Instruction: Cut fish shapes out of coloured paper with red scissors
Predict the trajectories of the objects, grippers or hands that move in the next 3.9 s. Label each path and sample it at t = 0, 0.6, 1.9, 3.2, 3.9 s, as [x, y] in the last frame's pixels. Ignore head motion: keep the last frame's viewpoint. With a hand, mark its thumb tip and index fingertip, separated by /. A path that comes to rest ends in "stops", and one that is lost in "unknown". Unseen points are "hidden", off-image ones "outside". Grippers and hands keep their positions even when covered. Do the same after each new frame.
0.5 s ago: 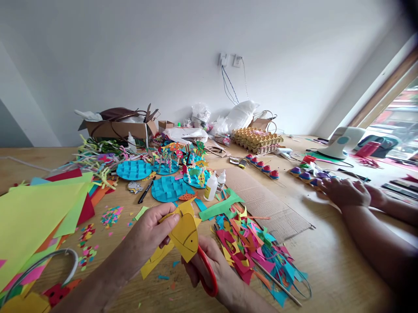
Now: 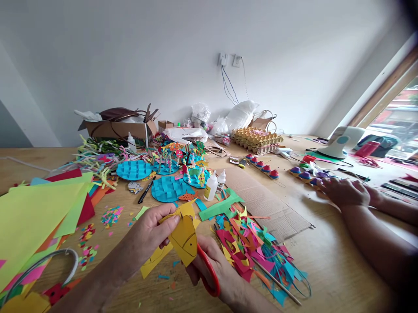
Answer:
red scissors: [206, 266] [208, 270] [206, 272] [256, 290] [233, 236]
yellow paper with fish drawing: [184, 237] [188, 234] [186, 237] [231, 287] [204, 266]
left hand: [183, 216]/[176, 231] [184, 215]/[178, 229] [184, 215]/[181, 230] [233, 257]/[221, 263] [224, 255]/[216, 252]
right hand: [181, 240]/[190, 272] [184, 242]/[178, 269] [183, 246]/[181, 271] [251, 269]/[237, 291] [215, 250]/[221, 241]

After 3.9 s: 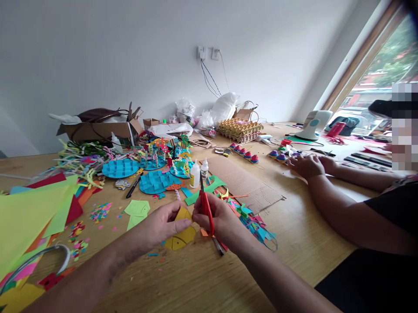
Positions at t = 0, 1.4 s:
red scissors: [206, 207] [205, 256]
yellow paper with fish drawing: [181, 233] [169, 241]
left hand: [196, 221]/[192, 222] [186, 223]/[185, 222]
right hand: [191, 220]/[196, 213] [194, 248]/[203, 268]

